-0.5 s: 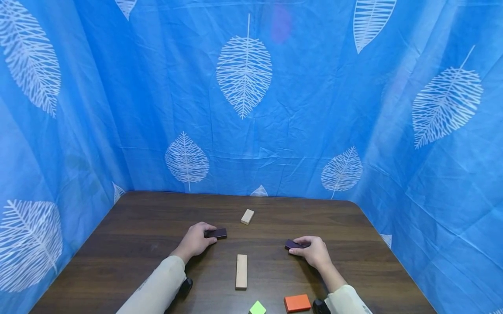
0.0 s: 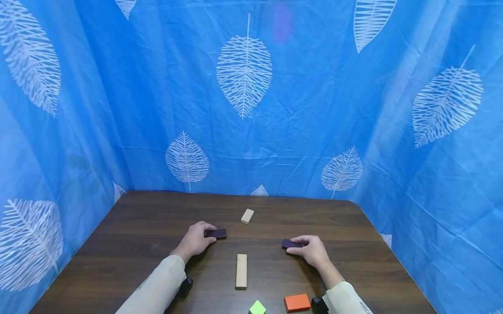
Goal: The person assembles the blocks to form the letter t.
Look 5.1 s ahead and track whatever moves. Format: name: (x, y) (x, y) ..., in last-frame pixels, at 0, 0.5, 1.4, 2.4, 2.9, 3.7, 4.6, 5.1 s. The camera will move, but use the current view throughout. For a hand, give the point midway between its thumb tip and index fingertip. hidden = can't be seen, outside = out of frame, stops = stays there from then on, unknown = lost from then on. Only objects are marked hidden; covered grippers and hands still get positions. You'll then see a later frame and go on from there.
dark purple rectangular block: (217, 234) (218, 231) (225, 228) (232, 242) (233, 246) (231, 244) stops
left hand: (217, 236) (217, 233) (225, 230) (233, 244) (233, 249) (231, 247) stops

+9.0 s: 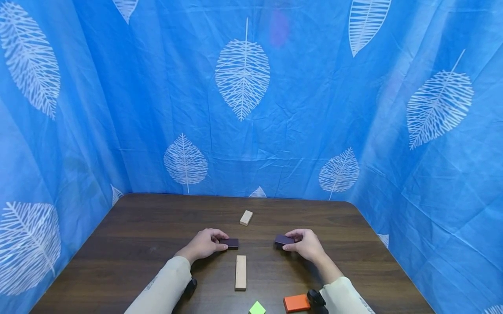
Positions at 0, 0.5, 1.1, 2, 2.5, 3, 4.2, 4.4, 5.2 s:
dark purple rectangular block: (284, 240) (276, 239) (266, 242) (255, 244) (252, 244) stops
right hand: (286, 243) (278, 242) (267, 245) (256, 248) (253, 248) stops

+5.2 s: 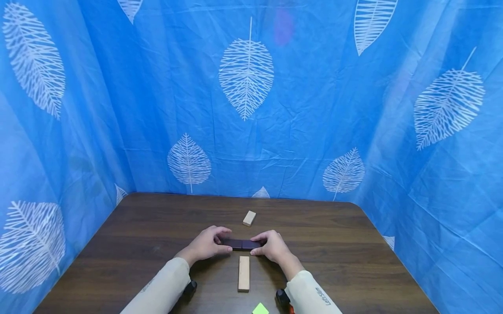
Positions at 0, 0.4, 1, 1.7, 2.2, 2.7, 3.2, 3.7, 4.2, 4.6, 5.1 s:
long light wooden block: (244, 273) (244, 273) (244, 273) (244, 273) (243, 272) (239, 267) stops
left hand: (234, 242) (240, 244) (244, 274) (244, 276) (244, 275) (239, 270) (239, 269) (239, 268) (239, 268) (239, 267) (239, 264)

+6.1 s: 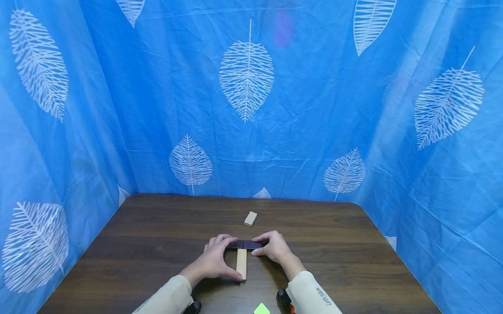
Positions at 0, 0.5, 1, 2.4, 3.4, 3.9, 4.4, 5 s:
right hand: (253, 249) (253, 249) (253, 249) (256, 248) (254, 285) (262, 309) (262, 313) outside

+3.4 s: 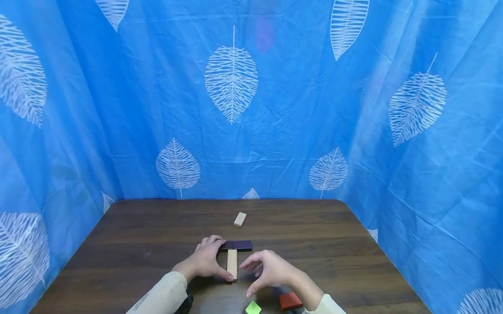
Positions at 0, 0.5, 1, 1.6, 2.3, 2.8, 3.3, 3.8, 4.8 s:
lime green square block: (253, 309) (252, 308) (252, 309) (252, 307) (247, 298) (240, 296) (235, 295) (234, 290) (233, 288)
right hand: (245, 282) (254, 306) (254, 310) (254, 313) (248, 305) (239, 302) (235, 300) (233, 296) (232, 294)

